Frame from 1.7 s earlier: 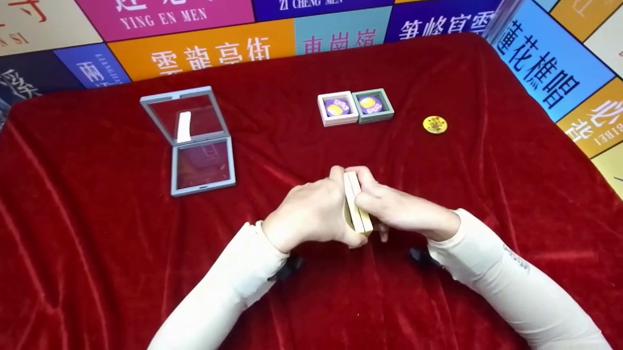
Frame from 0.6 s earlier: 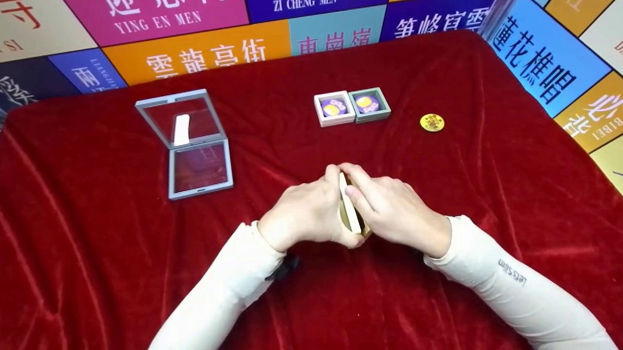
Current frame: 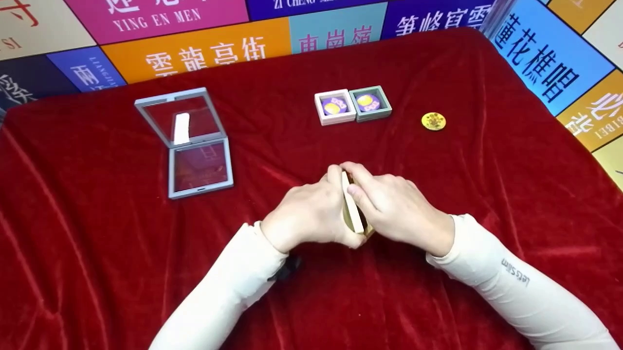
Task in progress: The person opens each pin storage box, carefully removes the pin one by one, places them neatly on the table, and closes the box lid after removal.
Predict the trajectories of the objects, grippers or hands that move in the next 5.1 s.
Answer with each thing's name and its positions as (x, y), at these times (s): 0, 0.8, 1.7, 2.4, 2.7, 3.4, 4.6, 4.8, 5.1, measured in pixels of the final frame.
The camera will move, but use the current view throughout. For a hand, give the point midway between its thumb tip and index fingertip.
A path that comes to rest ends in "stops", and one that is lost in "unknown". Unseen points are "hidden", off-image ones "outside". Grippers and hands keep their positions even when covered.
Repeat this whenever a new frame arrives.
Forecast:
yellow hinged pin box: (354, 206) (357, 208) (360, 210) (363, 211) (365, 211) (367, 212) (369, 216) (361, 215) (358, 215)
right hand: (350, 174) (362, 169) (374, 168) (381, 168) (385, 170) (401, 177) (391, 190) (372, 210) (365, 221)

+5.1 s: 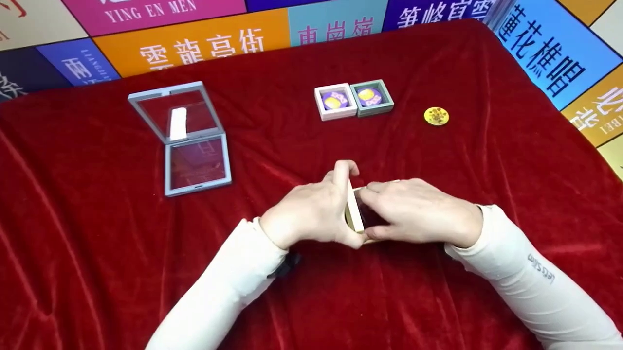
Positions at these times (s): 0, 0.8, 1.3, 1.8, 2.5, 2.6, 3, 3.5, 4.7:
yellow hinged pin box: (360, 213) (360, 213) (359, 213) (364, 215) (364, 216) (364, 216) (364, 217) (364, 217) (376, 211)
red round pin: hidden hidden hidden (370, 211) (372, 209) (371, 208) (370, 208) (370, 208) (428, 142)
right hand: (367, 219) (373, 217) (373, 211) (391, 209) (390, 207) (386, 207) (383, 207) (384, 208) (439, 141)

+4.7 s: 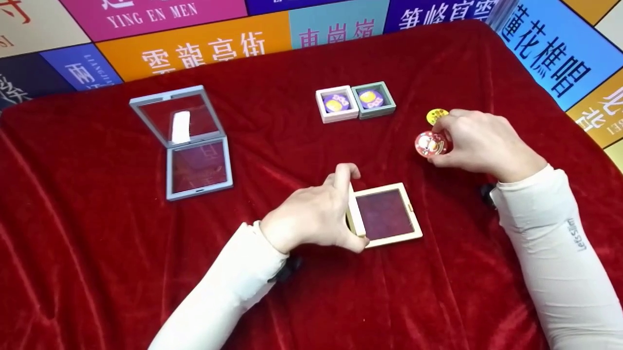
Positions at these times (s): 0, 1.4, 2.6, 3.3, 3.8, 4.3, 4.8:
red round pin: (430, 145) (474, 131) (469, 133) stops
right hand: (441, 143) (479, 130) (472, 137) (403, 165) (388, 187) (388, 191) (393, 192)

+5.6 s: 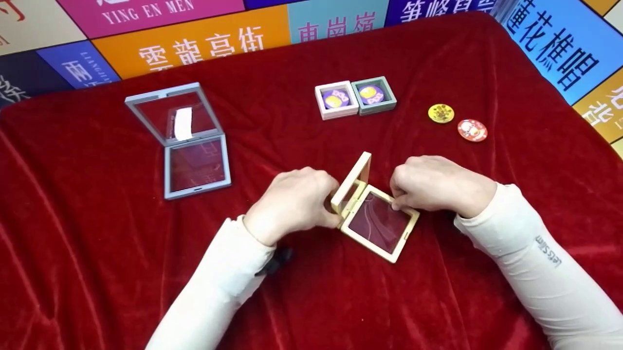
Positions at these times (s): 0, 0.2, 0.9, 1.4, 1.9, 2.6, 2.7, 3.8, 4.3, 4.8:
yellow hinged pin box: (371, 211) (369, 211) (366, 204) (369, 203) (368, 199) (320, 169) (309, 165) (278, 146) (260, 134) (250, 130)
left hand: (340, 213) (338, 209) (335, 183) (345, 210) (377, 239) (332, 206) (318, 194) (288, 175) (275, 166) (267, 162)
right hand: (410, 205) (412, 207) (407, 225) (406, 225) (404, 223) stops

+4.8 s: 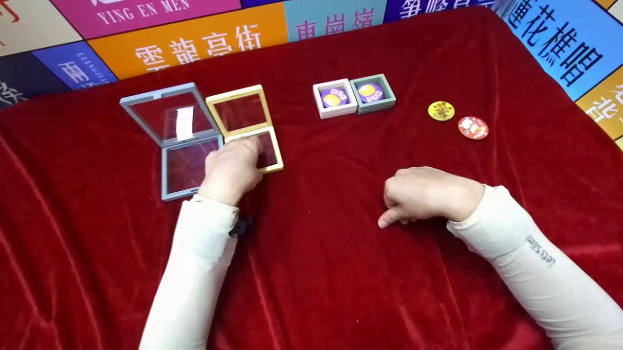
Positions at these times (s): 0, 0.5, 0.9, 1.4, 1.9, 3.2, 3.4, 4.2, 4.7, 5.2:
pale pink box with purple pin: (334, 98) (334, 98) (334, 98) (334, 98) (334, 98) (332, 100) (331, 100) (333, 100) (341, 133) (364, 196)
left hand: (265, 163) (262, 164) (313, 177) (354, 214) unknown
right hand: (401, 221) (400, 221) (401, 221) (402, 219) (376, 143) (335, 96) (335, 95) (336, 97) (346, 130) (369, 192)

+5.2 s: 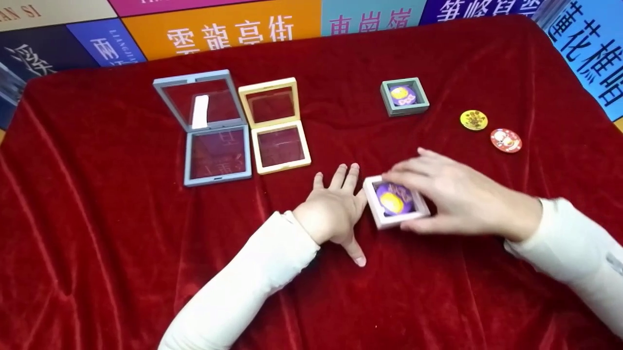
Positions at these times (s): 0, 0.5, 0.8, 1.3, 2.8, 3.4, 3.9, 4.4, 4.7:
pale pink box with purple pin: (395, 200) (402, 235) (403, 236) (405, 238) (400, 232) (409, 232) (407, 228) (416, 235) (418, 238)
right hand: (399, 196) (403, 232) (404, 233) (407, 233) (420, 218) (420, 211) (416, 210) (413, 214) (413, 217)

